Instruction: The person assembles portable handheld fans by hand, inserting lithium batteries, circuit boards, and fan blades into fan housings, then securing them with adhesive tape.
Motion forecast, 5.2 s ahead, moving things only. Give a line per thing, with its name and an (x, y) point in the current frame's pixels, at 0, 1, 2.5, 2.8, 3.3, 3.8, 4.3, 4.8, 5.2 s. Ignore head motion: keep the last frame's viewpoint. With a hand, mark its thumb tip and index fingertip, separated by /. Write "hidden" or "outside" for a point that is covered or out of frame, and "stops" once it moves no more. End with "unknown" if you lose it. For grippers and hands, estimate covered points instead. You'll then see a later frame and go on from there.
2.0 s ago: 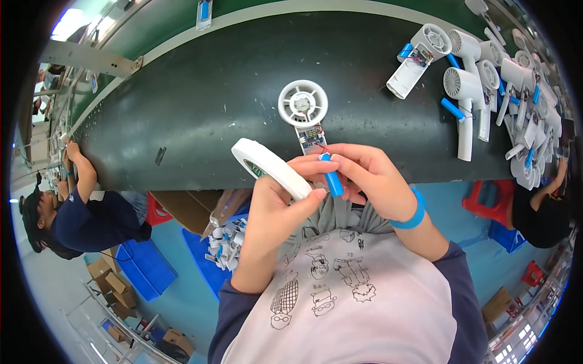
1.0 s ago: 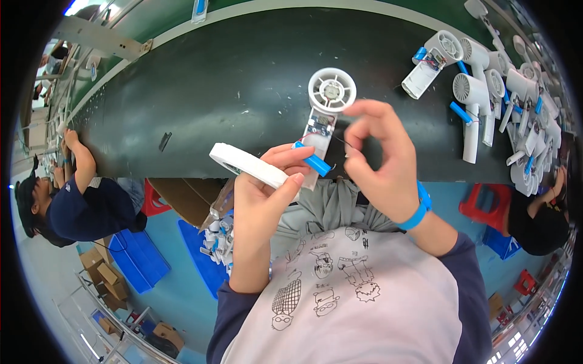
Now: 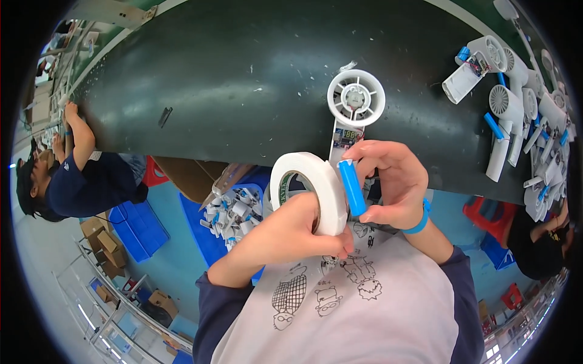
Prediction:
white tape roll: (308, 193) (308, 227) (304, 208) (302, 205) (299, 211) (289, 224) (294, 197) (251, 191) (258, 183)
white handheld fan with blue battery: (350, 123) (359, 148) (352, 148) (350, 144) outside outside stops
white handheld fan with blue battery: hidden hidden hidden hidden hidden hidden hidden outside (360, 93)
left hand: (343, 246)/(350, 223) (333, 272)/(337, 258) (342, 237)/(355, 225) (340, 231)/(353, 216) (338, 249)/(341, 248) (305, 245)/(320, 241) (332, 252)/(323, 243) (300, 234)/(292, 225) (306, 226)/(299, 207)
right hand: (357, 231)/(361, 148) (350, 203)/(404, 202) (359, 185)/(374, 148) (353, 179)/(357, 149) outside (252, 39)/(229, 26) (225, 75)/(220, 91) outside (371, 104)/(376, 59)

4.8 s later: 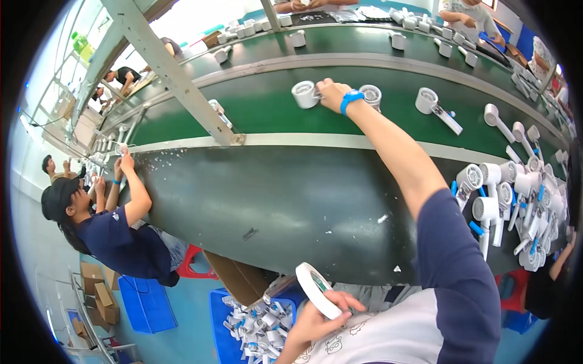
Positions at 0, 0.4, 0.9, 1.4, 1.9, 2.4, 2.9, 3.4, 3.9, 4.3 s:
white tape roll: (318, 289) (328, 282) (349, 242) (339, 219) (330, 290) (350, 289) (356, 302) (354, 305) (349, 305) (344, 310)
white handheld fan with blue battery: (312, 94) (389, 231) (398, 232) (392, 238) (394, 261) (395, 262) (393, 261) (394, 255) (396, 262) (397, 266)
left hand: (349, 316)/(344, 310) (356, 307)/(353, 296) (375, 264)/(379, 233) (361, 246)/(370, 224) (358, 311)/(362, 284) (375, 314)/(381, 290) (371, 333)/(379, 323) (369, 335)/(370, 323) (368, 334)/(365, 326) (367, 337)/(378, 323)
right hand: (325, 98)/(323, 89) (392, 234)/(395, 207) (408, 239)/(399, 229) (407, 242)/(405, 233) (397, 281)/(397, 277) (402, 287)/(397, 274) (395, 303)/(390, 273) (394, 304)/(382, 277) (388, 301)/(393, 275) (396, 294)/(411, 265)

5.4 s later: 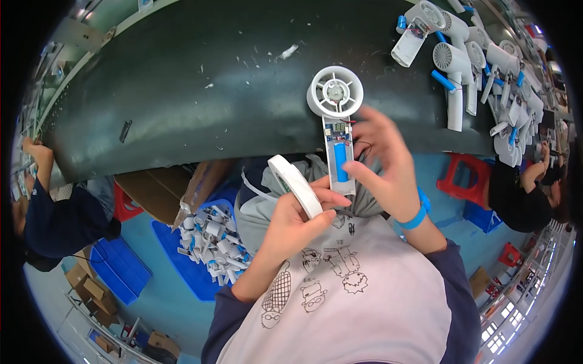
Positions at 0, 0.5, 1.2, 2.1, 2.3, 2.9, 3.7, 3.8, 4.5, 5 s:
white tape roll: (295, 187) (301, 194) (310, 206) (223, 173) (187, 185) (251, 155) (245, 174) (244, 174) (267, 192) (270, 213)
white handheld fan with blue battery: (337, 123) outside outside stops
white handheld fan with blue battery: hidden outside outside outside outside (322, 105) (307, 118) (303, 117) (298, 107) (311, 116)
left hand: (329, 215)/(342, 202) (337, 235)/(344, 228) (336, 271)/(352, 207) (285, 223)/(269, 214) (238, 197)/(224, 193) (312, 178)/(311, 137) (294, 205)/(306, 170) (296, 204)/(306, 171) (308, 236)/(309, 226) (300, 254)/(305, 247)
right hand: (350, 163)/(353, 122) outside (315, 12)/(235, 4) outside outside (358, 134)/(353, 128) (333, 209)/(312, 156) (332, 208)/(309, 153) (319, 211)/(307, 142) (318, 180)/(344, 138)

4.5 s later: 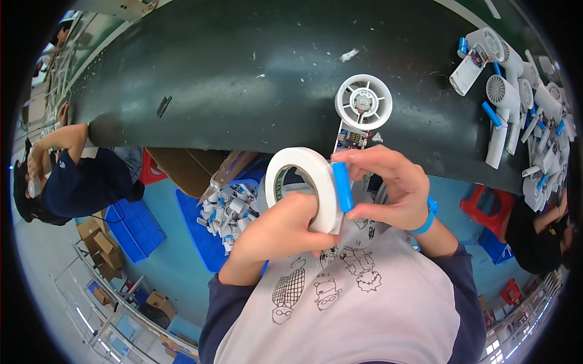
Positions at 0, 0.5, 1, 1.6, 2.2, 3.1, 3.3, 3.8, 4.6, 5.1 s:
white tape roll: (302, 189) (301, 208) (320, 195) (316, 188) (279, 189) (356, 241) (349, 242) (289, 214) (302, 176) (305, 189)
white handheld fan with blue battery: (357, 123) (364, 133) (365, 134) (356, 115) hidden hidden hidden hidden hidden hidden
white handheld fan with blue battery: hidden hidden hidden (325, 48) (325, 48) (325, 48) (325, 48) (325, 48) (344, 115) (333, 127)
left hand: (335, 240)/(337, 229) (322, 253)/(328, 246) (355, 230)/(369, 214) (354, 219)/(367, 204) (324, 220)/(330, 210) (358, 291)/(368, 283) (355, 294)/(379, 276) (300, 270)/(298, 251) (345, 222)/(356, 178) (346, 229)/(345, 219)
right hand: (351, 219)/(355, 153) (356, 188)/(390, 153) (380, 200)/(381, 170) (365, 149)/(373, 110) outside (365, 147)/(327, 135) (353, 140)/(329, 138) (260, 108)/(248, 91) (361, 198)/(366, 183) (364, 219)/(385, 174)

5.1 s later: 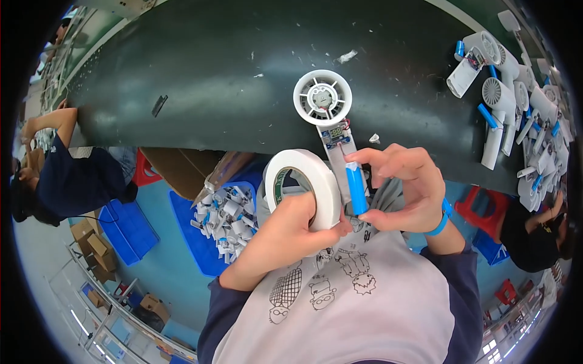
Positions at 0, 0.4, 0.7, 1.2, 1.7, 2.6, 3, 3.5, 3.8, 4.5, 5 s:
white tape roll: (302, 189) (296, 184) (294, 206) (320, 196) (300, 205) (284, 204) (239, 189) (250, 193) (274, 209) (394, 271) (334, 197)
white handheld fan with blue battery: (332, 127) (333, 126) (334, 127) (339, 130) (335, 135) outside outside stops
white handheld fan with blue battery: outside outside outside outside outside outside outside outside (494, 33) hidden hidden
white handheld fan with blue battery: outside outside outside outside outside outside outside outside (473, 17) (522, 83) (522, 83)
left hand: (344, 230)/(342, 221) (340, 221)/(335, 209) (333, 238)/(338, 218) (356, 227)/(364, 198) (336, 237)/(348, 213) (315, 241)/(323, 233) (281, 222)/(286, 206) (275, 210)/(275, 193) (293, 226)/(292, 202) (394, 304)/(398, 292) (355, 259)/(349, 247)
right hand: (362, 219)/(385, 175) (341, 217)/(349, 190) (330, 196)/(371, 175) (376, 204)/(415, 159) (362, 198)/(354, 179) outside outside outside (476, 65)/(482, 58) (438, 177)/(400, 150) (468, 315)/(465, 312)

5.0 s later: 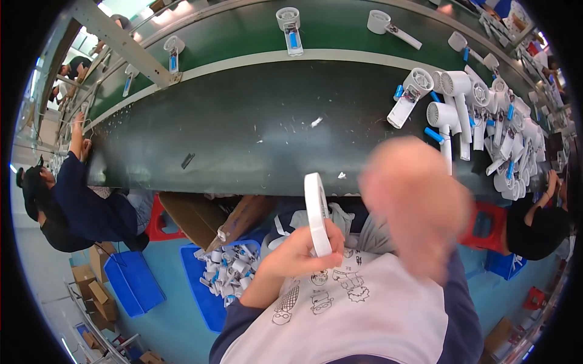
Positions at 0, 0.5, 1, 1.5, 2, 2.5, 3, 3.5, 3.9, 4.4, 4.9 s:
white tape roll: (317, 214) (304, 200) (278, 199) (296, 180) (316, 177) (316, 178) (318, 200) (321, 207) (319, 222) (312, 218) (314, 233)
white handheld fan with blue battery: (391, 27) (391, 27) (376, 25) (337, 137) (340, 146) (356, 148) (353, 152) (348, 157) (349, 180) (339, 179) (352, 163)
left hand: (341, 262)/(334, 252) (327, 247)/(315, 238) (300, 235)/(289, 228) (329, 203)/(327, 173) (349, 205)/(347, 173) (349, 206)/(356, 180) (347, 230)/(342, 222) (344, 243)/(342, 227) (349, 255)/(343, 239) (340, 254)/(336, 234) (337, 266)/(340, 254)
right hand: (402, 228)/(400, 230) (318, 111)/(318, 107) (379, 27)/(387, 18) (354, 174)/(368, 138) (371, 150)/(372, 149) (363, 186)/(364, 174) (369, 209)/(368, 164) (363, 212)/(352, 175) (366, 202)/(363, 180) (357, 227)/(349, 191) (355, 207)/(375, 171)

